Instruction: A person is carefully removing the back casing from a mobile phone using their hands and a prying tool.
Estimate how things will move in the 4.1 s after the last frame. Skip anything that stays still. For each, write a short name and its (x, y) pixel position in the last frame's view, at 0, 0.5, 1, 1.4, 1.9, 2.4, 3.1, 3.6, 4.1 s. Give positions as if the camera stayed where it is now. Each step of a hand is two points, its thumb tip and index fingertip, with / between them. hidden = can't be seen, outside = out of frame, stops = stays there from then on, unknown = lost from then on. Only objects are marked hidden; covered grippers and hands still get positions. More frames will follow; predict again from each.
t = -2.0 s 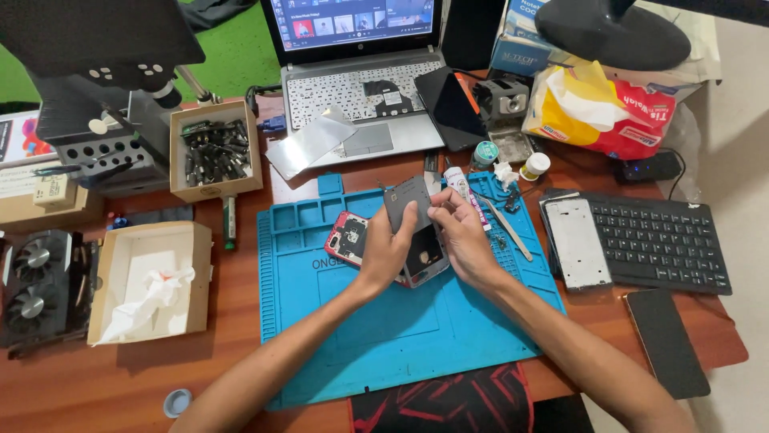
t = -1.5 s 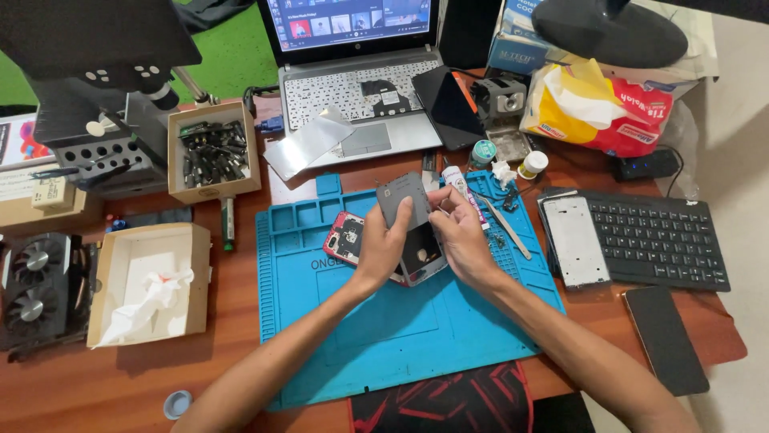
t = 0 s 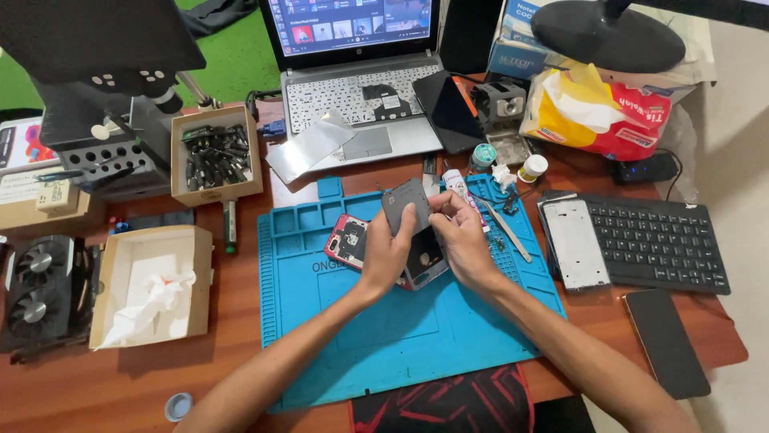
grey phone panel with black patch: (415, 232) (413, 231) (411, 229) (413, 232) (414, 230) (412, 230) (409, 225) (408, 224) (401, 219)
left hand: (412, 200)/(417, 219) (410, 197)/(416, 219) (407, 194)/(415, 215) (408, 200)/(416, 219) (410, 197)/(420, 215) (407, 196)/(417, 216) (407, 191)/(412, 213) (404, 191)/(411, 209) (398, 183)/(406, 196)
right hand: (420, 217)/(415, 202) (424, 221)/(419, 201) (421, 218)/(414, 196) (421, 214)/(418, 200) (428, 219)/(424, 200) (418, 207)/(417, 198) (419, 209)/(416, 193) (423, 215)/(420, 190) (434, 202)/(426, 186)

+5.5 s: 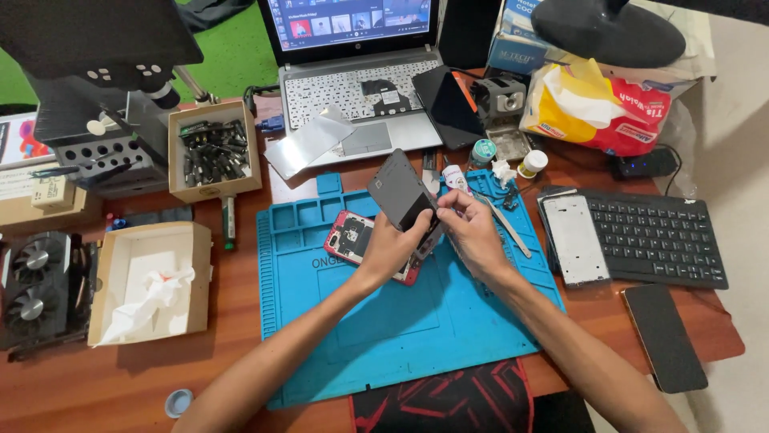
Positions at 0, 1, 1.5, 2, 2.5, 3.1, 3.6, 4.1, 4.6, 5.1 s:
left hand: (428, 209)/(430, 213) (428, 210)/(433, 214) (427, 210)/(430, 213) (428, 207)/(430, 203) (429, 209)/(432, 207) (429, 210)/(430, 209) (428, 209)/(430, 207) (428, 211)/(429, 211) (430, 210)/(429, 214) (430, 206)/(415, 230)

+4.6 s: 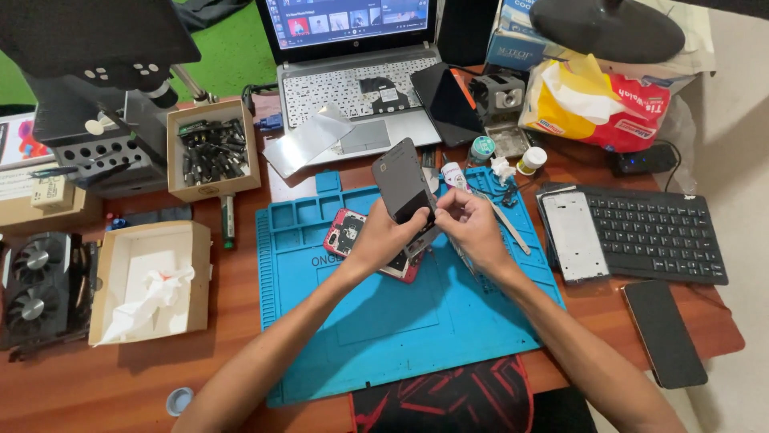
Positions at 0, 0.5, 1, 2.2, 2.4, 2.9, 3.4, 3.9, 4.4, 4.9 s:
left hand: (429, 207)/(428, 211) (429, 203)/(414, 226) (428, 205)/(425, 224) (426, 206)/(430, 218) (428, 205)/(430, 214) (427, 202)/(428, 208) (427, 206)/(431, 208) (429, 206)/(432, 204) (428, 203)/(430, 208) (432, 205)/(431, 211)

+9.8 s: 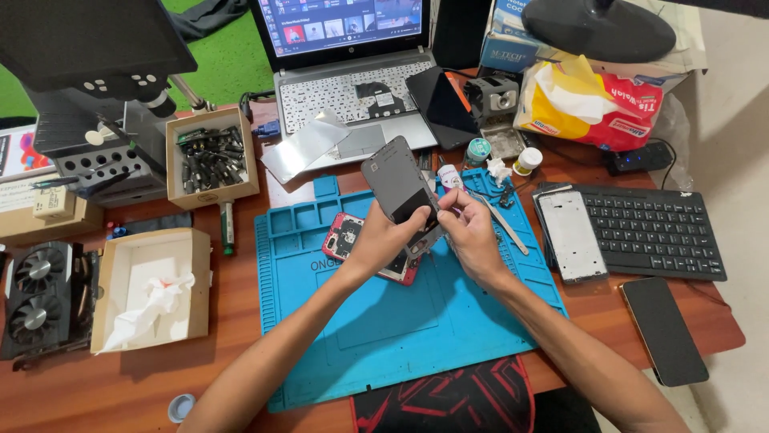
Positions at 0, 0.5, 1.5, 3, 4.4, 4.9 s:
grey phone panel with black patch: (401, 196) (399, 195) (397, 195) (395, 193) (379, 184) (378, 182)
left hand: (430, 208)/(430, 209) (427, 208)/(428, 212) (428, 207)/(423, 203) (424, 202)/(421, 214) (404, 188)/(388, 179) (405, 188)/(387, 180)
right hand: (437, 214)/(436, 212) (433, 212)/(434, 212) (435, 213)/(432, 213) (431, 218)/(425, 208) (422, 208)/(421, 205) (427, 200)/(436, 214)

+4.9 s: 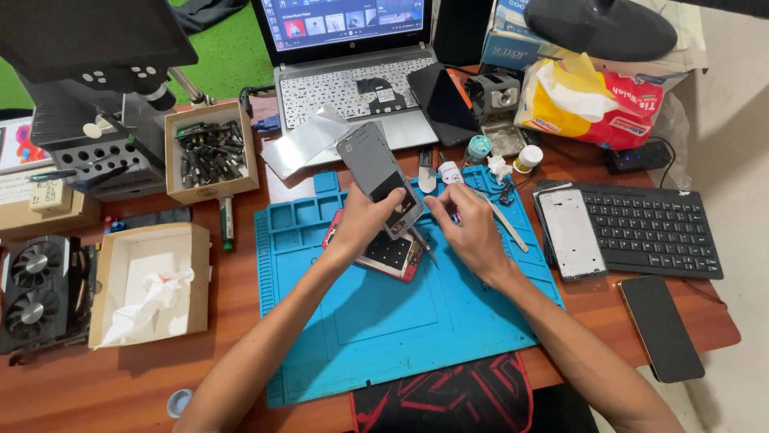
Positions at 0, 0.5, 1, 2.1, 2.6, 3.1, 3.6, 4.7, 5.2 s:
grey phone panel with black patch: (380, 179) (390, 185) (385, 184) (396, 190) (395, 188) (391, 188) (398, 190) (390, 190) (397, 192)
left hand: (406, 185)/(388, 177) (414, 195)/(410, 191) (414, 190)/(400, 182) (423, 199)/(424, 210) (420, 196)/(418, 198) (420, 191)/(412, 187) (422, 202)/(422, 212) (423, 196)/(406, 186) (423, 203)/(421, 207)
right hand: (428, 197)/(438, 212) (424, 205)/(421, 207) (428, 208)/(423, 201) (433, 210)/(431, 206) (432, 216)/(427, 206) (430, 215)/(424, 204) (431, 210)/(426, 211) (428, 217)/(421, 206) (431, 208)/(426, 212)

